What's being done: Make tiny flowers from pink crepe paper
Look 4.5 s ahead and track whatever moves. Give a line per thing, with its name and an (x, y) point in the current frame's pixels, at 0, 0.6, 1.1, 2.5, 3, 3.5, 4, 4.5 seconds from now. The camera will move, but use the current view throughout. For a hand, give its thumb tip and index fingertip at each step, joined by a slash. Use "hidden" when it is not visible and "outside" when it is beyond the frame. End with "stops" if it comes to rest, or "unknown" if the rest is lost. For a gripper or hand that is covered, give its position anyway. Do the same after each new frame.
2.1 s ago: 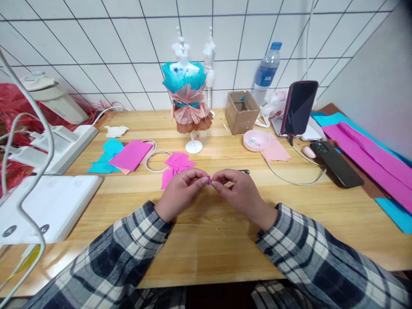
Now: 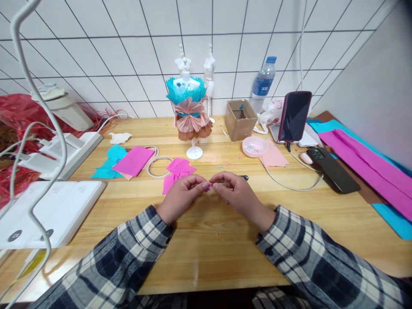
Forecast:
left hand: (210, 184)/(207, 188) (209, 180)/(206, 184) (210, 183)/(208, 185) (212, 185)/(209, 189) (212, 186)/(208, 191) (213, 188)/(209, 190) (212, 191)/(205, 175) (213, 192)/(202, 166)

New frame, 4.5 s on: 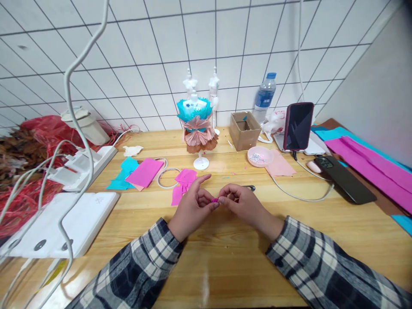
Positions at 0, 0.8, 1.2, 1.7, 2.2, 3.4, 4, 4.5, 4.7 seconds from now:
left hand: (221, 203)/(210, 177) (218, 196)/(214, 196) (219, 199)/(209, 193) (219, 200)/(213, 197) (218, 196)/(216, 194) (218, 198)/(214, 198) (218, 200)/(215, 199) (217, 198)/(215, 198) (216, 197)/(213, 196)

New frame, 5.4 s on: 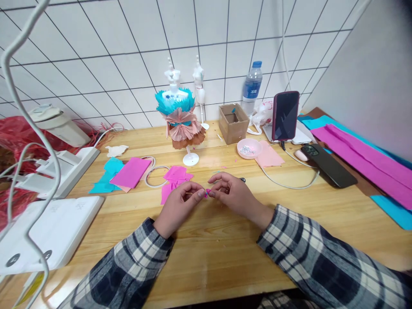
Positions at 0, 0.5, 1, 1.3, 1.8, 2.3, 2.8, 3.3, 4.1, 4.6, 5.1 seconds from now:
black thread snips: (243, 179) (243, 179) (243, 179) (243, 179) (233, 176) (225, 174) (227, 186) (219, 182) (211, 190) stops
right hand: (208, 194)/(210, 185) (209, 193)/(209, 186) (210, 191)/(212, 191) (209, 195)/(208, 192) (214, 186)/(214, 186) (226, 178)/(224, 177) (210, 194)/(213, 195) (217, 188)/(208, 185) (211, 192)/(214, 197) stops

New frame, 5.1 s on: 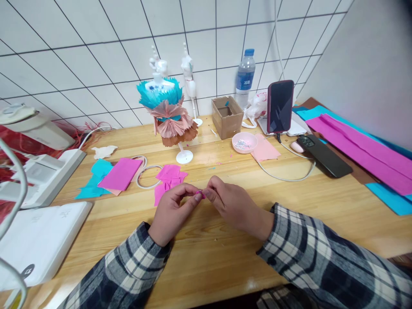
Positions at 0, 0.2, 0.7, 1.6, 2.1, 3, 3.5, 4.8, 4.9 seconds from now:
small folded pink crepe paper flower: (202, 196) (202, 196) (204, 196) (203, 194) (201, 191) (202, 189) (205, 195) (212, 162) (212, 162)
black thread snips: (203, 191) (203, 192) (217, 184) (232, 175) stops
left hand: (201, 195)/(200, 196) (202, 195)/(200, 197) (204, 196)/(202, 196) (196, 192)/(198, 185) (201, 192)/(198, 193) (203, 193)/(196, 179) (205, 198)/(195, 181) (173, 181)/(172, 174) (170, 182)/(169, 175)
right hand: (204, 191)/(211, 196) (205, 191)/(212, 195) (212, 186)/(219, 185) (204, 192)/(205, 195) (203, 191)/(206, 194) (205, 189)/(206, 192) (205, 195)/(206, 195) (225, 164)/(220, 163) (225, 166)/(219, 164)

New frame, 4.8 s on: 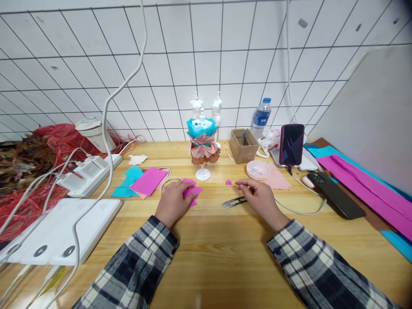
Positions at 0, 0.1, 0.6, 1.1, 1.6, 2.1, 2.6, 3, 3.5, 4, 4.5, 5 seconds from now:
black thread snips: (235, 203) (235, 203) (232, 203) (234, 201) (247, 192) (253, 193) stops
small pink crepe paper strip: (192, 191) (192, 192) (193, 193) (194, 192) (214, 201) (221, 209) (223, 207) (223, 205) stops
left hand: (194, 194)/(193, 187) (192, 194)/(191, 187) (190, 196)/(188, 193) (192, 197)/(191, 196) (214, 205)/(215, 204) (219, 218)/(222, 208) (224, 221)/(223, 221) (222, 217)/(223, 218) (221, 216)/(221, 216) stops
right hand: (241, 186)/(237, 184) (241, 188)/(236, 185) (235, 195)/(229, 194) (240, 200)/(236, 198) (256, 189)/(254, 193) (226, 214)/(225, 216) (230, 210)/(225, 209) (231, 206)/(226, 201) (226, 212)/(227, 215) stops

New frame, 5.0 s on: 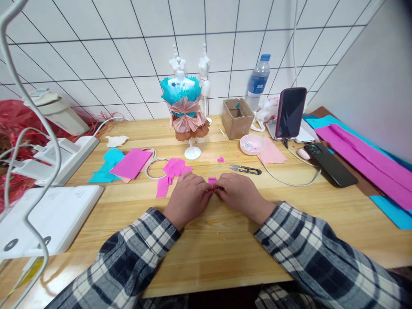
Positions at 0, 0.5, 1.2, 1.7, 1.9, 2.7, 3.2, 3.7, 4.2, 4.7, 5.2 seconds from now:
small pink crepe paper strip: (212, 182) (212, 183) (212, 184) (213, 185) (214, 187) (214, 187) (214, 188) (214, 188) (213, 189) (211, 190) (206, 183)
left hand: (211, 191)/(211, 192) (211, 190)/(211, 192) (211, 191)/(212, 192) (212, 190)/(212, 191) (211, 191)/(212, 191) (210, 190)/(211, 192) (211, 190)/(211, 192) (212, 191)/(211, 192) (212, 193)/(212, 189) (209, 193)/(212, 195) (205, 184)/(206, 186)
right hand: (216, 189)/(218, 191) (218, 189)/(218, 191) (217, 189)/(218, 191) (217, 189)/(216, 190) (217, 188)/(216, 190) (217, 188)/(216, 190) (218, 187)/(216, 190) (218, 189)/(217, 191) (217, 189)/(219, 192) (216, 192)/(219, 196) (239, 169)/(236, 168)

